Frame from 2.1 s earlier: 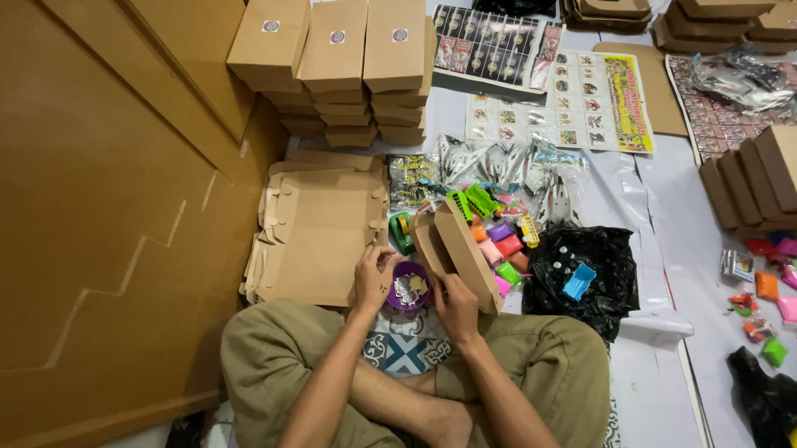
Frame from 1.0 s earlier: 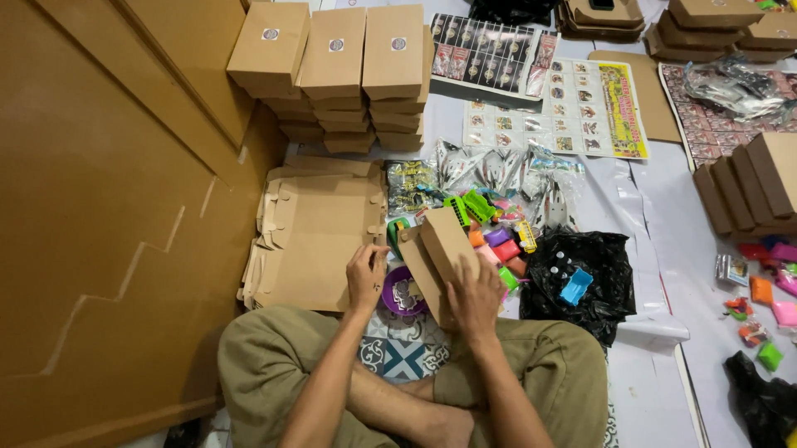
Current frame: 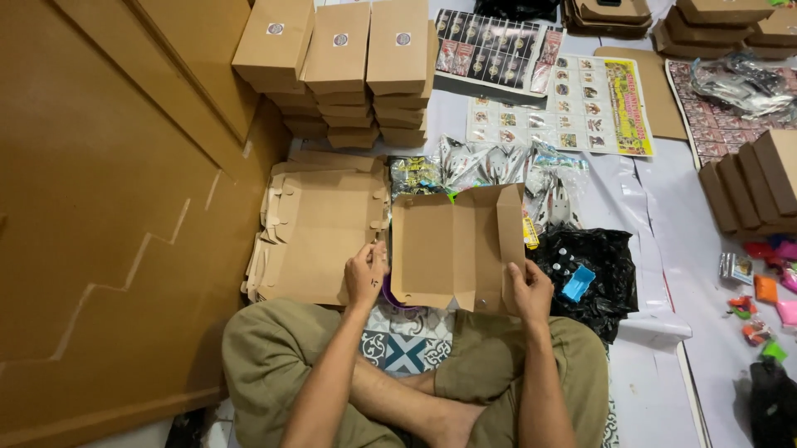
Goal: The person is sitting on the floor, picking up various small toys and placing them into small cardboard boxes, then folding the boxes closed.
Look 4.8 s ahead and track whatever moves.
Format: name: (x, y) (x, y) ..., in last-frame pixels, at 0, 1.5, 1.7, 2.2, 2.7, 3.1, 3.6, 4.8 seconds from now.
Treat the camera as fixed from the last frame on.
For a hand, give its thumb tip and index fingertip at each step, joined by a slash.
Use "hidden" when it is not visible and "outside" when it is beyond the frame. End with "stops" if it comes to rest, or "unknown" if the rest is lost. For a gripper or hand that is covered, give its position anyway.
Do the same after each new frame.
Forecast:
partly folded brown cardboard box: (458, 249) (431, 258) (434, 255) (443, 240) (459, 255) (459, 264) (433, 277) (436, 318)
left hand: (381, 246)/(385, 256) (373, 244)/(380, 244) (363, 237)/(362, 232) (377, 250)/(373, 242) (396, 253)/(395, 242) (374, 244)/(392, 233) (392, 253)/(375, 222) (397, 248)/(396, 245)
right hand: (511, 267)/(514, 261) (486, 275)/(487, 270) (494, 269)/(499, 259) (517, 247)/(506, 245) (509, 249)/(523, 252) (509, 255)/(517, 251) (485, 262)/(491, 251) (470, 270)/(476, 260)

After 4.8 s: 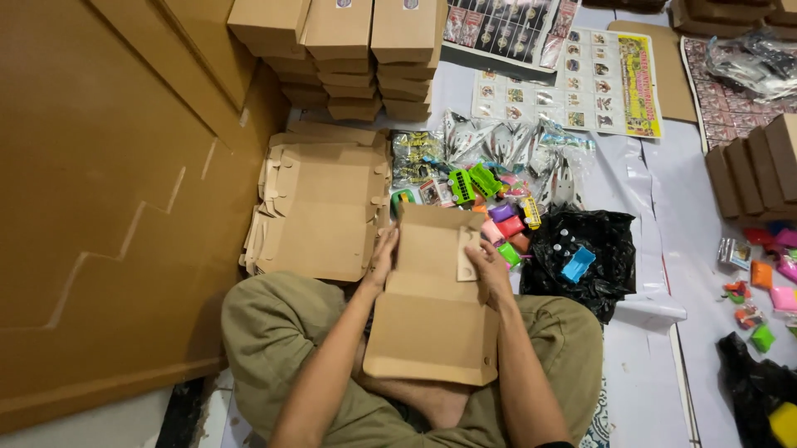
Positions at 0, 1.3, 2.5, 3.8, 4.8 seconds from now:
partly folded brown cardboard box: (435, 296) (438, 272) (442, 254) (437, 243) (435, 232)
left hand: (399, 224)/(397, 221) (401, 233)/(400, 256) (401, 232)/(398, 229) (384, 229)/(398, 222) (399, 238)/(392, 233)
right hand: (471, 249)/(477, 239) (485, 247)/(475, 248) (508, 235)/(489, 223) (478, 249)/(481, 245) (475, 245)/(470, 255)

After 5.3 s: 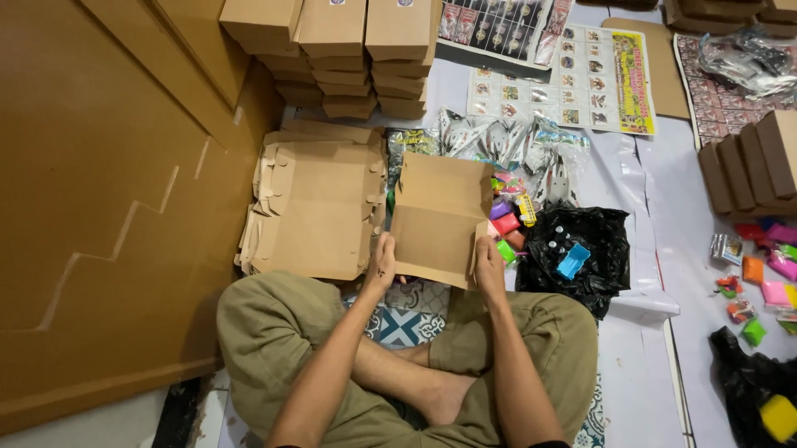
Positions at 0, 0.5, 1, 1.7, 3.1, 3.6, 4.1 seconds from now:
partly folded brown cardboard box: (440, 219) (438, 220) (450, 200) stops
left hand: (397, 232)/(391, 230) (385, 238)/(383, 236) (394, 236)/(401, 213) (397, 238)/(389, 230) (405, 253)/(410, 233) (417, 248)/(404, 224) (406, 238)/(406, 223)
right hand: (481, 239)/(473, 242) (478, 239)/(466, 254) (490, 237)/(499, 223) (468, 271)/(476, 242) (473, 266)/(484, 252) (473, 261)/(489, 263) (471, 256)/(485, 245)

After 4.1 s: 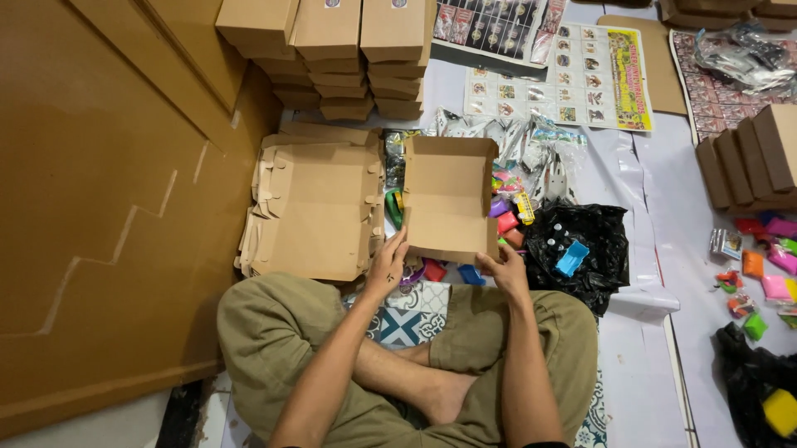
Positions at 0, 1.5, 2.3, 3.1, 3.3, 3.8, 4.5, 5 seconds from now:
partly folded brown cardboard box: (450, 198) (448, 235) (445, 190) stops
left hand: (405, 237)/(405, 222) (399, 228)/(384, 208) (428, 255)/(425, 243) (441, 246)/(432, 245) (433, 243)/(432, 241) (432, 242)/(430, 241) (431, 247)/(430, 248) (433, 249)/(433, 250)
right hand: (471, 255)/(485, 243) (518, 256)/(515, 236) (443, 252)/(449, 245) (444, 251)/(455, 246) (444, 246)/(453, 241) stops

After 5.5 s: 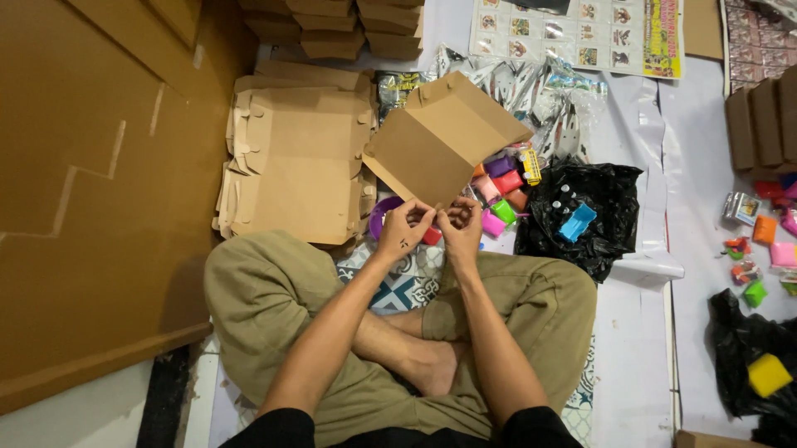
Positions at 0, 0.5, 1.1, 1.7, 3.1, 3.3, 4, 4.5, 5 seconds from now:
right hand: (440, 212)/(458, 199) (437, 210)/(445, 212) (438, 217)/(450, 209) (440, 215)/(450, 209) (451, 215)/(452, 209) (453, 215)/(451, 210) (452, 211)/(455, 203) stops

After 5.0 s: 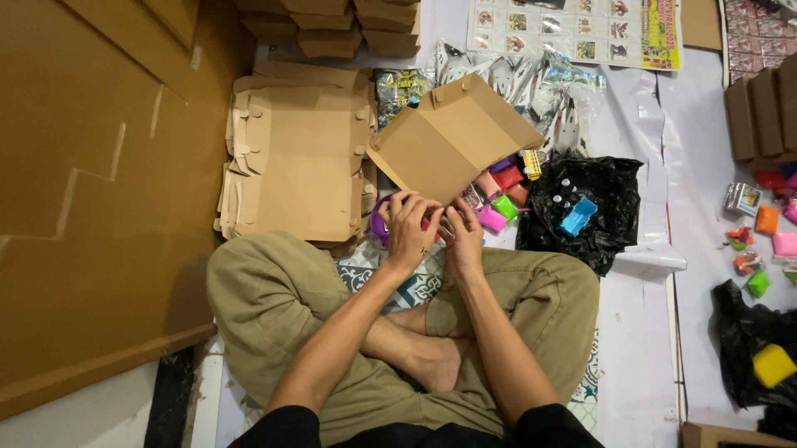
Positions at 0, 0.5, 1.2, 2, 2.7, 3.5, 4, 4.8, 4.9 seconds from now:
left hand: (443, 208)/(439, 207) (445, 210)/(443, 210) (409, 181)/(397, 160) (406, 189)/(396, 180) (418, 197)/(414, 196) (428, 209)/(414, 194) stops
right hand: (450, 209)/(455, 197) (453, 208)/(460, 199) (492, 194)/(498, 186) (420, 221)/(436, 201) (429, 209)/(432, 199) (437, 209)/(439, 199) (437, 211)/(441, 198) stops

